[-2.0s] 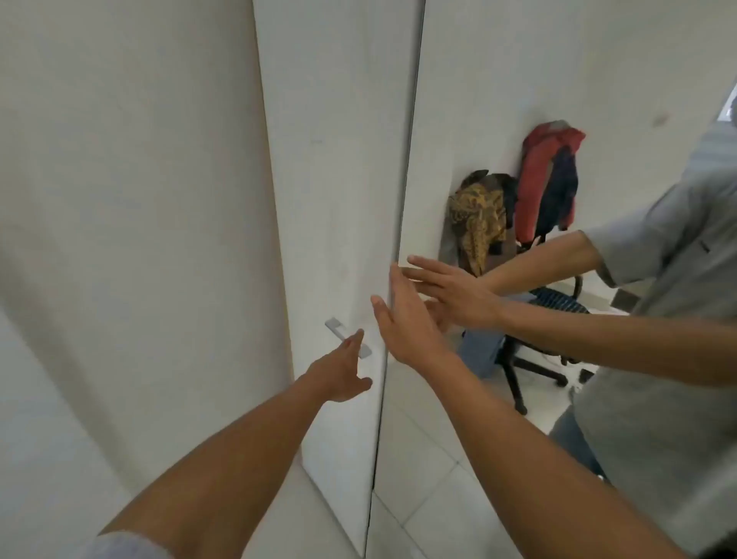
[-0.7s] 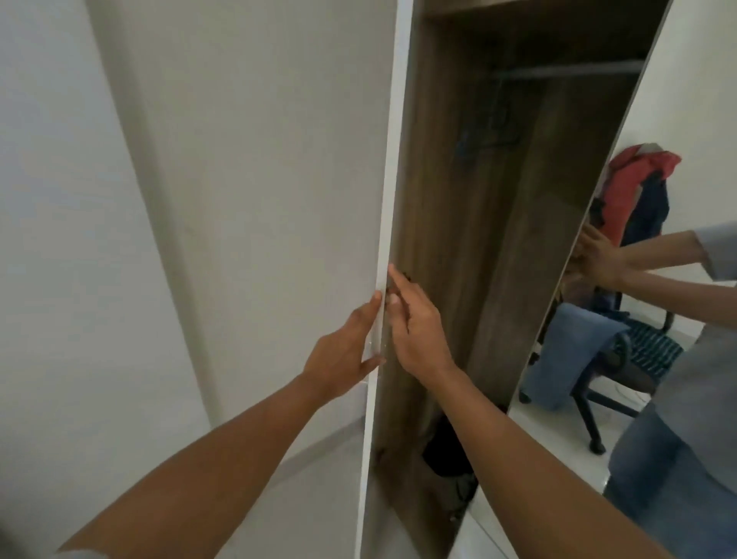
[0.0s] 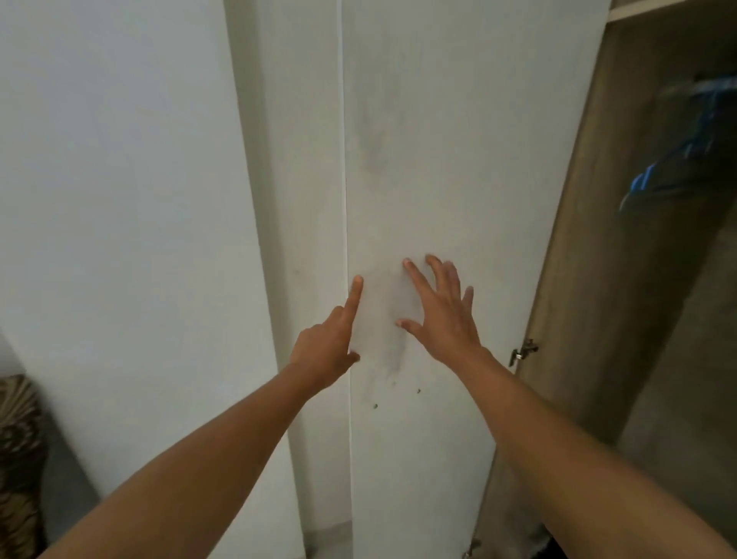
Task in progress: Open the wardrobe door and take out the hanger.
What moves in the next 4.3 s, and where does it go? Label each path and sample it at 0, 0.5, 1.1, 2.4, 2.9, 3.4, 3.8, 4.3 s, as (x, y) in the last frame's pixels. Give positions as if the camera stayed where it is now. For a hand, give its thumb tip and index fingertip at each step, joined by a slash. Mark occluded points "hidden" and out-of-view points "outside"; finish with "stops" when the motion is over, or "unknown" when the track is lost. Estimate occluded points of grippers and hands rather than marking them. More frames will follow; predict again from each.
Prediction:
white wardrobe door: (443, 248) (444, 229) (435, 199) (516, 103) stops
blue plastic hanger: (685, 167) (685, 167) (685, 167) (684, 156) (697, 149) (703, 142) (667, 171) (556, 176)
left hand: (363, 354)/(355, 279) (355, 313)/(341, 250) (447, 263)/(442, 196) (645, 185)/(682, 128) (648, 179)/(690, 117) (655, 170)/(693, 104) (632, 200)/(652, 138) (519, 216)/(535, 141)
right hand: (399, 320)/(412, 260) (406, 311)/(411, 251) (469, 239)/(474, 204) (674, 197)/(729, 132) (671, 179)/(716, 121) (675, 177)/outside (652, 201)/(705, 132) (542, 214)/(590, 128)

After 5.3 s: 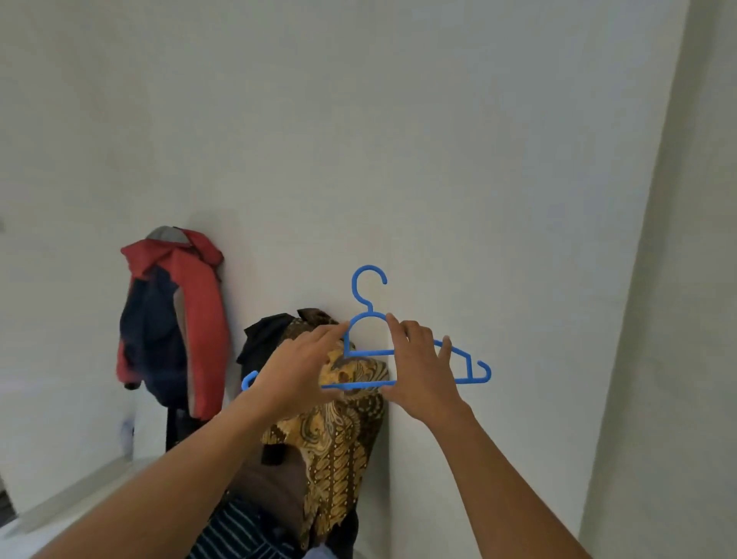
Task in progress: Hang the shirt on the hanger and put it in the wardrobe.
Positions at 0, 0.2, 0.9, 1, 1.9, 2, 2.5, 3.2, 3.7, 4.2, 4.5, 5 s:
blue plastic hanger: (370, 352) (364, 353) (357, 341) (355, 344) (358, 346) (356, 344) (365, 350) (370, 319) (380, 270) (393, 201) (439, 191) (456, 170)
brown and gold batik shirt: (334, 432) (334, 432) (334, 432) (334, 432) (326, 400) (326, 398) (333, 415) (325, 398) (299, 362) (336, 302) (375, 311) (379, 315)
left hand: (348, 387)/(350, 316) (346, 386)/(346, 325) (332, 314)/(330, 305) (326, 313)/(327, 307) (318, 286)/(320, 287) (311, 282)/(314, 284) (325, 326)/(306, 326) (298, 311)/(312, 292) (309, 277)/(320, 249) (363, 214)/(372, 166) (397, 222)/(403, 135) (404, 208)/(422, 130)
right hand: (376, 382)/(391, 312) (372, 378)/(381, 319) (361, 361)/(369, 316) (359, 365)/(368, 320) (360, 370)/(370, 328) (358, 367)/(369, 325) (367, 372)/(377, 327) (371, 340)/(384, 296) (380, 297)/(396, 249) (390, 226)/(420, 168) (424, 215)/(471, 145) (448, 210)/(498, 124)

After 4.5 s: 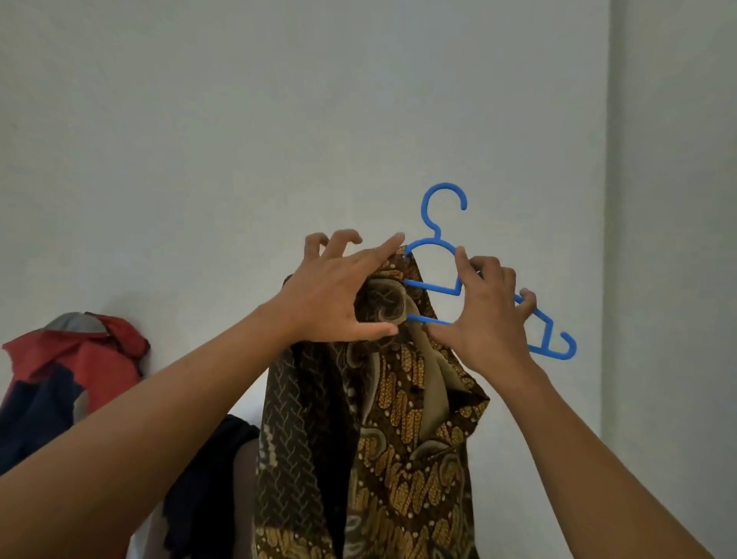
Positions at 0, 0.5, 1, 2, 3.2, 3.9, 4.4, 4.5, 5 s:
blue plastic hanger: (433, 287) (461, 272) (416, 247) (356, 284) (430, 280) (442, 283) (455, 281) (465, 282) (532, 294)
brown and gold batik shirt: (368, 426) (394, 445) (335, 432) (373, 461) (429, 449) (451, 460) (471, 461) (474, 468) (529, 489)
left hand: (397, 324)/(398, 233) (407, 310)/(421, 231) (368, 292)/(376, 206) (312, 339)/(333, 239) (393, 321)/(410, 232) (398, 340)/(404, 233) (398, 334)/(407, 241) (405, 334)/(414, 241) (476, 353)/(476, 248)
right hand: (419, 312)/(462, 244) (455, 312)/(499, 229) (453, 368)/(451, 348) (508, 310)/(498, 307) (427, 326)/(423, 228) (440, 332)/(438, 227) (495, 312)/(513, 211) (519, 357)/(533, 234) (610, 361)/(623, 252)

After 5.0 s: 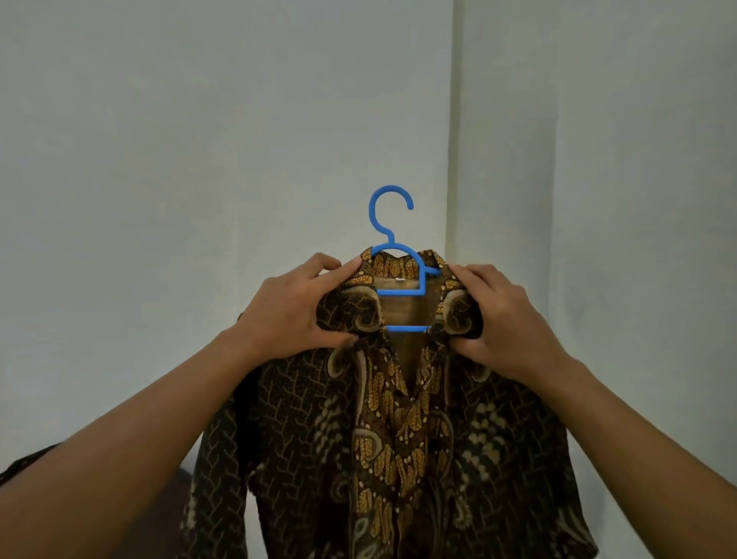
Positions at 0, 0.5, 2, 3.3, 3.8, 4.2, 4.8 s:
blue plastic hanger: (396, 292) (517, 312) outside outside outside outside outside
brown and gold batik shirt: (391, 432) (497, 473) outside outside outside outside outside
left hand: (356, 337)/(357, 255) (470, 343)/(461, 266) outside outside outside outside outside
right hand: (442, 337)/(451, 263) (555, 362)/(560, 278) outside outside outside outside outside

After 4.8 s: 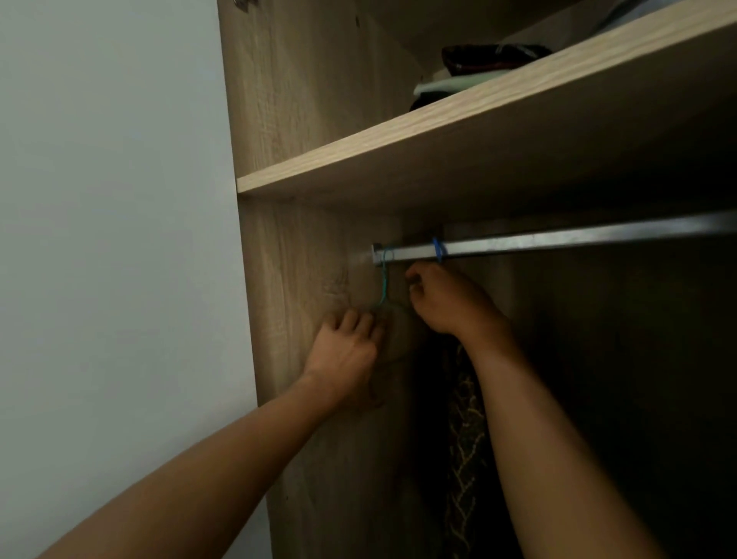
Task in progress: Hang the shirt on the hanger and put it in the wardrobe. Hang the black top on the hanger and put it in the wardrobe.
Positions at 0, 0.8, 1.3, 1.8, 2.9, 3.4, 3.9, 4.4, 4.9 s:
teal wire hanger: (386, 332) (378, 309) (310, 339) hidden hidden hidden hidden hidden hidden
left hand: (381, 392)/(380, 314) (334, 346)/(352, 290) (271, 371)/(300, 263) outside unknown
right hand: (412, 286)/(405, 282) (381, 359)/(405, 261) (331, 366)/(336, 268) (17, 554)/(65, 287) unknown

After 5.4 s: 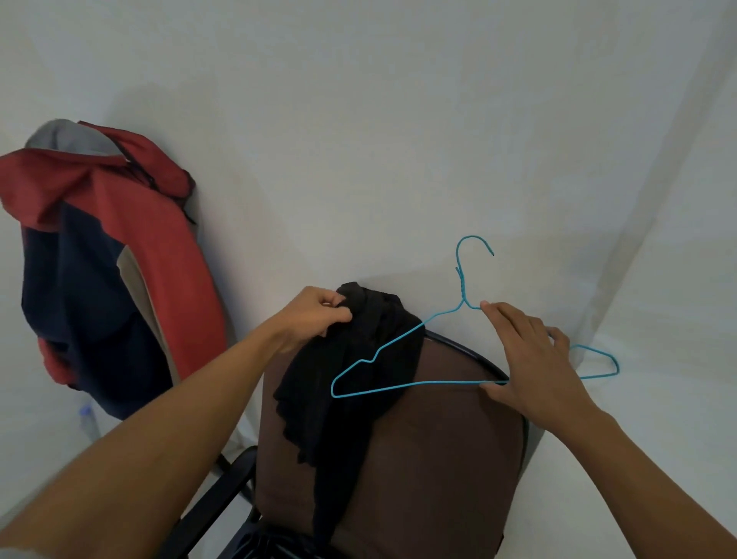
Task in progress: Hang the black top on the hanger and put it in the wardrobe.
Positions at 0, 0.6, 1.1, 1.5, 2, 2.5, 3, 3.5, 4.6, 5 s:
teal wire hanger: (466, 342) (471, 345) (472, 345) (467, 320) (378, 249) (371, 109) (152, 148) hidden hidden outside
black long-sleeved top: (343, 386) (354, 389) (358, 392) (358, 418) (320, 434) outside outside hidden outside outside
left hand: (350, 313)/(344, 323) (356, 303)/(352, 311) (367, 304)/(360, 305) (345, 301)/(341, 294) (313, 216)/(339, 210) (267, 187)/(306, 147) (269, 334)/(185, 325) (301, 334)/(331, 281) (300, 463)/(316, 418) (179, 275)/(187, 294)
right hand: (481, 393)/(486, 306) (484, 395)/(490, 306) (487, 395)/(492, 305) (464, 374)/(490, 268) (371, 392)/(411, 209) (284, 364)/(343, 107) (180, 486)/(265, 51) unknown

